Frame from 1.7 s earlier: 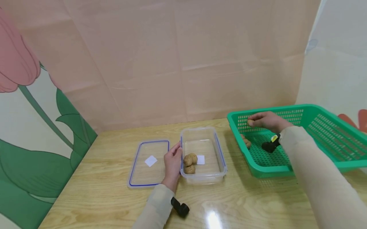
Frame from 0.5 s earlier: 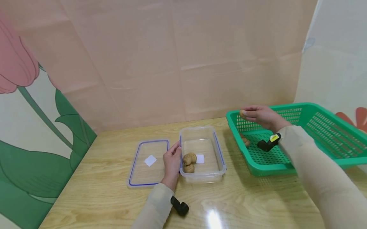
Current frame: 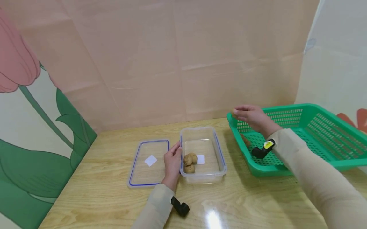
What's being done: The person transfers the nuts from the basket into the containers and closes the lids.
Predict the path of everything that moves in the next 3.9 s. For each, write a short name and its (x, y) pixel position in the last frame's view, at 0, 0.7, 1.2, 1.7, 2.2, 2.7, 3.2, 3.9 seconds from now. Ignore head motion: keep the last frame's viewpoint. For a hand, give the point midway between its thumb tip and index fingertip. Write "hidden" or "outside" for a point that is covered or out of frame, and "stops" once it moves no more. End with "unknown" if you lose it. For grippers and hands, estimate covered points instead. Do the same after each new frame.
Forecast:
brown walnut: (234, 113) (215, 123) (204, 131) (191, 147) (189, 153) (191, 158) hidden hidden
right hand: (240, 111) (221, 121) (210, 129) (197, 145) (194, 152) (195, 151) (199, 140) (225, 118)

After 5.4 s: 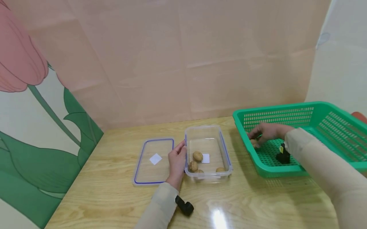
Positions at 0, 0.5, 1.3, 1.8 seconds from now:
brown walnut: (254, 143) (253, 141) (250, 123) (245, 111)
right hand: (258, 143) (258, 143) (257, 124) (250, 112)

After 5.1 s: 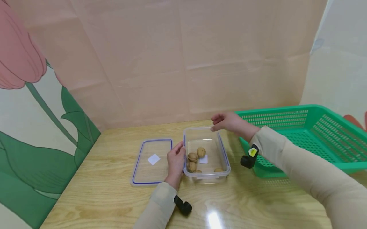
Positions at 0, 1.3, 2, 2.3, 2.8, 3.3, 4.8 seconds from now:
brown walnut: (246, 136) (246, 136) (245, 134) (245, 133) (245, 132) (248, 139) (246, 127)
right hand: (218, 125) (247, 128) (249, 133) (249, 133) (249, 132) (250, 127) (252, 128)

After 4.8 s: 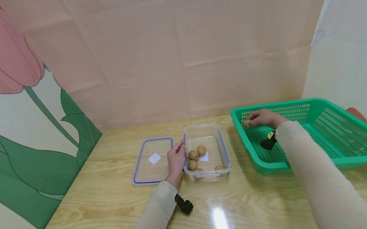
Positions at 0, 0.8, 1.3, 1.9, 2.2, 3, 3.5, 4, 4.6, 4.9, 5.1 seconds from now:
brown walnut: (247, 123) (241, 112) (227, 110) (204, 132) (196, 143) (191, 155) stops
left hand: (191, 143) (191, 142) (191, 143) (190, 143) (190, 143) (190, 143) (165, 141) (143, 143) (142, 155) stops
right hand: (253, 124) (246, 113) (233, 111) (212, 131) (204, 144) (197, 159) (194, 140) (171, 139) (177, 153) (178, 155) (178, 156)

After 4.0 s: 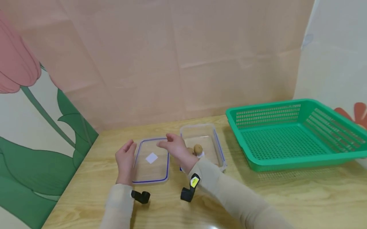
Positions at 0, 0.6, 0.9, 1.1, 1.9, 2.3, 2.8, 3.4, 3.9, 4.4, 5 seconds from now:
clear plastic lid with blue seal: (151, 160) (151, 160) (151, 159) (150, 159) (151, 146) (168, 137) (191, 126) (196, 116) (198, 119) (198, 121) (197, 127)
left hand: (141, 142) (139, 155) (140, 155) (139, 156) (138, 145) (155, 136) (177, 124) (181, 123) (184, 126) (177, 125) (180, 131)
right hand: (169, 138) (174, 152) (175, 154) (175, 155) (178, 139) (194, 131) (217, 121) (227, 119) (228, 120) (233, 120) (225, 123)

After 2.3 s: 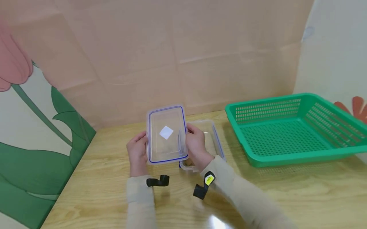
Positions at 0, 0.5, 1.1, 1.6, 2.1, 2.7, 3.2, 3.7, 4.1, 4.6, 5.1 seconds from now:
clear plastic lid with blue seal: (167, 135) (190, 123) (194, 113) (197, 116) (197, 118) (196, 124) (199, 137) (201, 142) stops
left hand: (153, 134) (175, 121) (180, 120) (182, 123) (175, 123) (179, 128) (183, 142) (186, 146) stops
right hand: (193, 128) (216, 118) (226, 115) (227, 117) (233, 117) (224, 119) (227, 135) (229, 140) stops

